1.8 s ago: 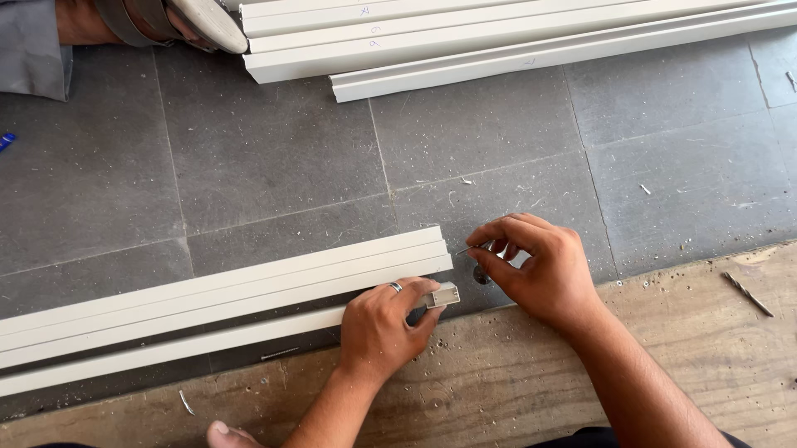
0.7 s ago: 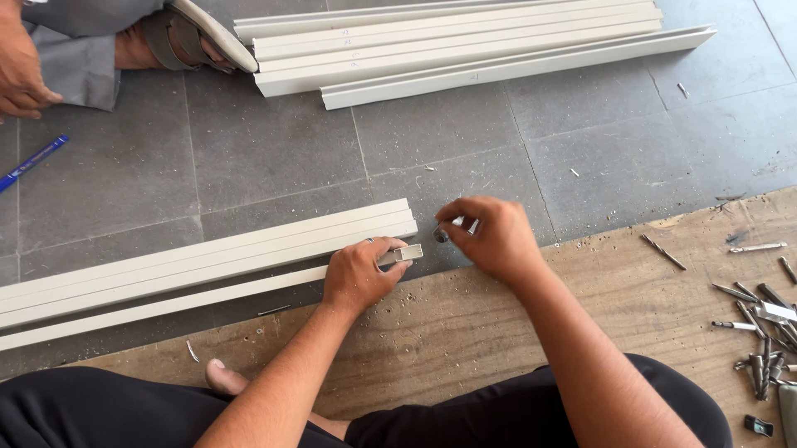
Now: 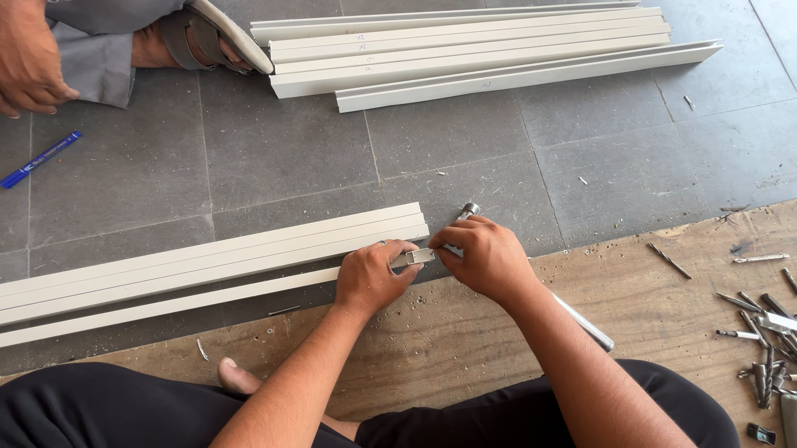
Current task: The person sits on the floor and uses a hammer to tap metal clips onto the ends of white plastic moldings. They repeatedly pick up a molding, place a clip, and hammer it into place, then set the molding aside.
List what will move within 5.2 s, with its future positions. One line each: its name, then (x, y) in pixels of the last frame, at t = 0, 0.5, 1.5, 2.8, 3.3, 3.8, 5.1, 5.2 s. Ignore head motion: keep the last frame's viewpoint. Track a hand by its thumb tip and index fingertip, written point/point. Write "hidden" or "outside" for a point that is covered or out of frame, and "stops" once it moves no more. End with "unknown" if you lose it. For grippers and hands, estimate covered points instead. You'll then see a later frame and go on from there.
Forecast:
ball-peen hammer: (468, 217) (468, 217) (473, 234) (487, 194) (486, 195) (480, 196) stops
small rectangular metal clip: (418, 256) (418, 255) (419, 254) (403, 230) (411, 237) (418, 235) (419, 245) (420, 245)
long white molding: (207, 297) (207, 295) (204, 298) (213, 314) stops
left hand: (417, 265)/(413, 250) (418, 264)/(413, 251) (417, 265)/(411, 250) (405, 244)/(393, 226) (402, 248)/(396, 231) (410, 247)/(404, 231) (418, 255)/(413, 239) (419, 255)/(413, 239)
right hand: (438, 248)/(437, 244) (474, 259)/(489, 227) (452, 254)/(475, 247) (468, 214)/(484, 226) (465, 214)/(481, 226) (463, 215)/(480, 227) (458, 219)/(472, 226) (457, 219)/(471, 226)

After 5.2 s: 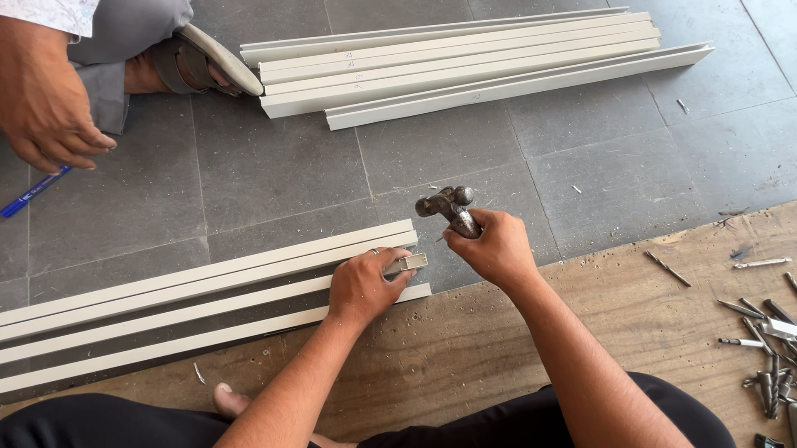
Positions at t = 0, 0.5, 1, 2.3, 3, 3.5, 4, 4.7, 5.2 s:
ball-peen hammer: (460, 218) (455, 222) (452, 223) (422, 239) (444, 239) (424, 237) (419, 238) (439, 260) (414, 242)
small rectangular metal clip: (412, 263) (413, 263) (414, 262) (404, 264) (410, 263) (395, 267) (394, 266) (403, 265) (395, 267)
thin metal nail: (441, 239) (436, 243) (432, 245) (410, 261) hidden hidden hidden hidden hidden
right hand: (448, 236)/(462, 242) (445, 239)/(457, 242) (441, 241)/(453, 243) (420, 260)/(435, 263) (430, 247)/(446, 244) (406, 262)/(419, 252) (406, 261)/(422, 262) (417, 263)/(431, 257) (408, 261)/(422, 259)

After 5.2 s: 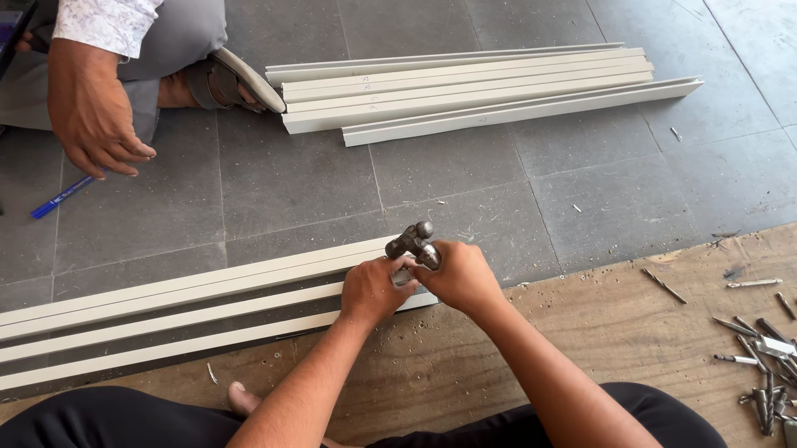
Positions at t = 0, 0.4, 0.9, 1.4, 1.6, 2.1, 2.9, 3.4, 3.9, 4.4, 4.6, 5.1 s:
ball-peen hammer: (423, 251) (449, 236) (448, 242) (470, 233) (486, 249) (449, 250) (446, 239) (480, 229) (481, 224) (480, 225) stops
small rectangular metal clip: (403, 275) (418, 272) (417, 272) (418, 271) (420, 270) (415, 273) (416, 273) (409, 279) (408, 252) (414, 265) stops
thin metal nail: hidden (428, 263) (429, 268) hidden hidden hidden hidden (458, 249) stops
long white molding: (217, 312) (215, 311) (216, 310) (216, 310) (217, 310) (219, 311) (215, 312) (218, 328) stops
left hand: (416, 283)/(412, 267) (418, 282)/(413, 267) (417, 282)/(409, 268) (419, 281)/(413, 267) (417, 282)/(412, 267) (417, 283)/(409, 268) (418, 283)/(411, 269) (414, 287)/(398, 276) (404, 263)/(397, 247) (406, 276)/(402, 256) stops
right hand: (417, 269)/(430, 268) (435, 258)/(446, 265) (436, 265)/(454, 272) (456, 237)/(469, 256) (470, 254)/(480, 259) (432, 270)/(451, 264) (438, 253)/(452, 262) (466, 244)/(484, 257) stops

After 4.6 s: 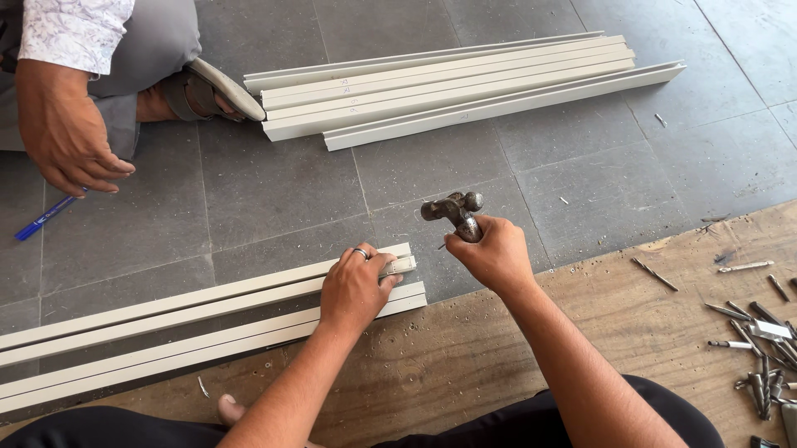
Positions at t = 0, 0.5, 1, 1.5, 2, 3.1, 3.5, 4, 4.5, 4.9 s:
ball-peen hammer: (464, 223) (460, 226) (461, 224) (459, 224) (457, 226) (428, 244) (430, 241) (427, 244) (448, 239) (425, 247)
thin metal nail: (442, 246) (438, 250) (439, 248) (437, 248) (434, 250) (413, 263) (414, 261) (410, 262) stops
right hand: (452, 240)/(467, 252) (449, 243)/(466, 256) (447, 244)/(464, 254) (447, 243)/(464, 254) (444, 244)/(460, 254) (421, 261)/(437, 266) (422, 258)/(438, 265) (418, 260)/(434, 264) (433, 247)/(449, 247) (415, 263)/(432, 264)

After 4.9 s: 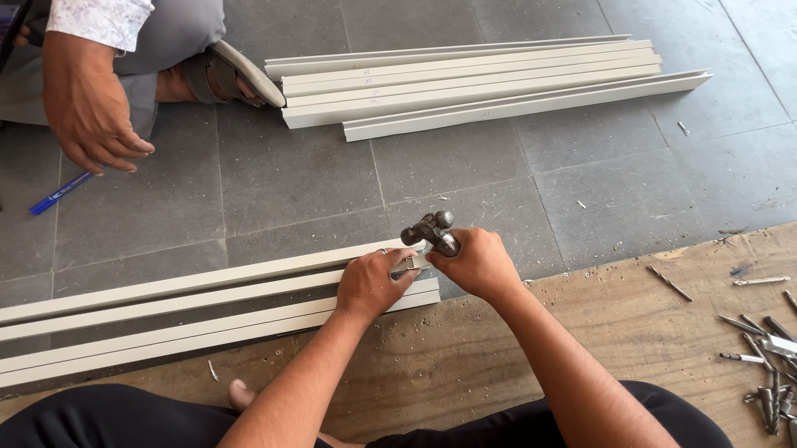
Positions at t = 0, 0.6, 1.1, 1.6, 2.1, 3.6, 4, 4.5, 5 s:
ball-peen hammer: (442, 241) (447, 237) (484, 234) (452, 241) (439, 239) (426, 245) (429, 244) (443, 230) (449, 256)
right hand: (431, 258)/(448, 259) (434, 252)/(451, 259) (469, 244)/(474, 242) (435, 258)/(449, 255) (425, 254)/(443, 263) (415, 260)/(433, 268) (416, 261)/(434, 269) (428, 235)/(447, 236) (436, 261)/(456, 259)

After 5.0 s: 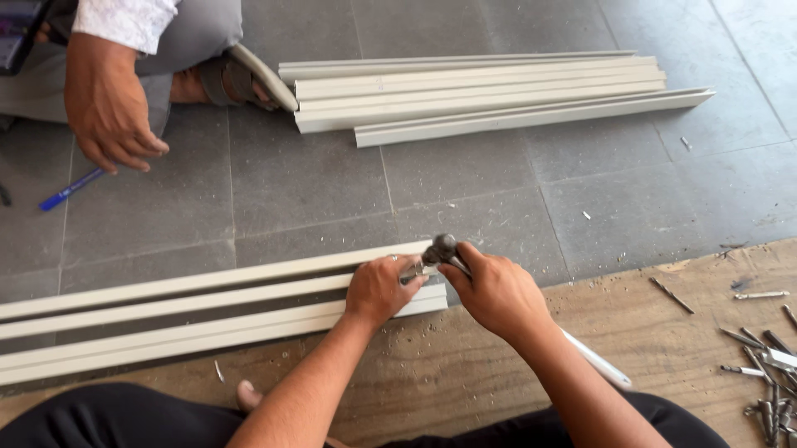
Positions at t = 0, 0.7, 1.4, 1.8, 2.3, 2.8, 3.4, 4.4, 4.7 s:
ball-peen hammer: (457, 261) (490, 246) (488, 240) (486, 239) (484, 235) (471, 233) (447, 243) (461, 230) (463, 233)
small rectangular metal clip: (416, 269) (413, 249) (420, 247) (421, 247) (421, 246) (421, 247) (414, 250) (422, 247) (424, 248)
left hand: (424, 278)/(417, 260) (421, 255)/(411, 241) (420, 258)/(418, 242) (420, 258)/(419, 242) (419, 257)/(417, 243) (418, 256)/(416, 242) (420, 256)/(415, 242) (420, 255)/(417, 243) (427, 256)/(421, 243)
right hand: (445, 266)/(463, 264) (483, 255)/(502, 252) (481, 248)/(498, 245) (479, 248)/(497, 244) (474, 241)/(490, 237) (457, 244)/(473, 235) (440, 260)/(447, 241) (449, 238)/(464, 245) (447, 236)/(471, 248)

